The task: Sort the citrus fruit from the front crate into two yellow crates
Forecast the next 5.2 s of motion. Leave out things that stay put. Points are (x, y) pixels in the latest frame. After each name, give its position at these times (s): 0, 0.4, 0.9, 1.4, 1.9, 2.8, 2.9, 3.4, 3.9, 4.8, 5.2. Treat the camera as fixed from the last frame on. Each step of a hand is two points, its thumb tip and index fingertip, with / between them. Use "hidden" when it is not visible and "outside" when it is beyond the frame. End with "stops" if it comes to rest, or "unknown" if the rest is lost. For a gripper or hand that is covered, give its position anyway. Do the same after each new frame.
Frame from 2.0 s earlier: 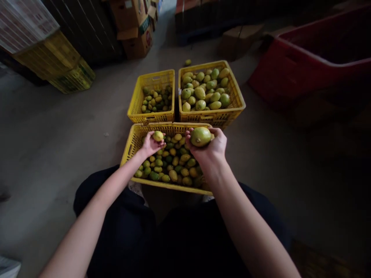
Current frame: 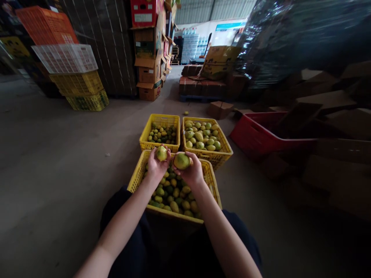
small yellow-green citrus fruit: (161, 154) (167, 155) (162, 157) (172, 155) (170, 158) (167, 157) (167, 156) (168, 153) (170, 155) (165, 154) (164, 151)
large green citrus fruit: (181, 161) (185, 161) (190, 156) (188, 155) (183, 156) (179, 158) (179, 157) (181, 151) (182, 153) (186, 155) (184, 152)
left hand: (157, 148)/(161, 144) (162, 150)/(167, 144) (162, 148)/(163, 147) (165, 146)/(169, 141) (162, 149)/(168, 148) (161, 149)/(164, 148) (161, 147)/(164, 146) (163, 147)/(170, 142) (169, 147)/(170, 148) (166, 148)/(167, 147) (160, 147)/(167, 142)
right hand: (185, 152)/(178, 154) (185, 152)/(181, 153) (193, 147)/(188, 146) (197, 148)/(194, 146) (189, 149)/(187, 147) (185, 153)/(181, 145) (185, 152)/(183, 144) (188, 145)/(182, 145) (181, 149)/(183, 148) (189, 148)/(186, 149) (190, 150)/(185, 146)

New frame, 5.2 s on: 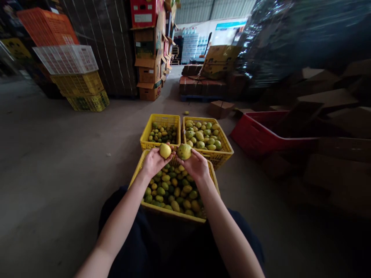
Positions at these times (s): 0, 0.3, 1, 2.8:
large green citrus fruit: (184, 151) (184, 154) (185, 154) (200, 159)
left hand: (161, 147)/(167, 142) (162, 145)/(165, 148) (162, 143)/(171, 151) (161, 169)/(161, 170)
right hand: (191, 149)/(185, 146) (190, 149)/(183, 146) (189, 144)/(182, 149) (202, 162)/(202, 162)

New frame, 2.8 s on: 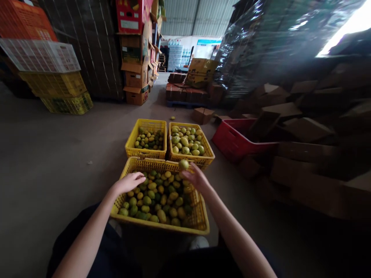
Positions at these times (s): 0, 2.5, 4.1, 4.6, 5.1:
dark green oval citrus fruit: hidden hidden (211, 178) (195, 169) (173, 172)
bumpy yellow citrus fruit: hidden hidden hidden (160, 171) (143, 170)
left hand: (145, 178)/(145, 178) (166, 193)/(160, 194) unknown
right hand: (186, 169)/(186, 169) (196, 173)/(196, 171) (211, 171)/(208, 169) (203, 169)/(191, 159) (178, 160)/(171, 171)

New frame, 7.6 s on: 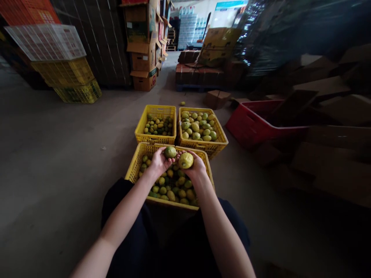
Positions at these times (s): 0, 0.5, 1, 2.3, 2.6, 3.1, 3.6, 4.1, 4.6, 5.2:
dark green oval citrus fruit: (170, 152) (170, 152) (171, 151) (161, 148) (160, 147) (160, 149) (158, 151) (139, 158) (132, 163) (130, 164)
bumpy yellow citrus fruit: (185, 161) (192, 156) (189, 159) (185, 148) (185, 152) (182, 153) (178, 156) (180, 179) (208, 208) (200, 189)
left hand: (166, 147)/(175, 147) (168, 145)/(173, 149) (167, 146)/(175, 144) (156, 142)/(165, 141) (155, 141)/(163, 143) (154, 143)/(163, 140) (154, 143)/(164, 145) (135, 148)/(143, 149) (127, 158)/(139, 153) (128, 158)/(135, 153)
right hand: (186, 151)/(185, 149) (192, 147)/(189, 145) (187, 149)/(187, 149) (191, 139)/(184, 147) (187, 143)/(181, 147) (185, 140)/(179, 146) (182, 144)/(174, 147) (182, 159)/(177, 168) (214, 192)/(204, 193) (200, 174)/(195, 177)

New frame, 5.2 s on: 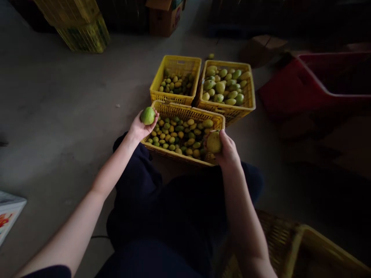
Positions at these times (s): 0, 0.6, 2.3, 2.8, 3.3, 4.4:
dark green oval citrus fruit: (148, 116) (177, 112) (184, 142) hidden hidden hidden
bumpy yellow citrus fruit: (214, 142) (199, 117) (222, 100) (197, 112) (209, 96) hidden
left hand: (146, 110)/(153, 106) (174, 103)/(181, 102) (189, 144)/(187, 137) (170, 105)/(168, 104) (172, 120)/(170, 117) (172, 141)/(171, 139)
right hand: (218, 128)/(212, 132) (203, 106)/(197, 110) (229, 99)/(228, 97) (201, 111)/(200, 111) (214, 87)/(211, 94) (227, 109)/(228, 107)

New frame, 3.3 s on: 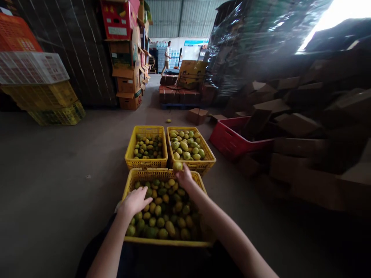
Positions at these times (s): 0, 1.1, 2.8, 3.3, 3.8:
left hand: (151, 198)/(148, 191) (155, 216)/(152, 212) unknown
right hand: (180, 160)/(179, 164) (197, 180)/(197, 178) (189, 182)/(189, 182) (194, 184)/(193, 185) (189, 180)/(190, 181)

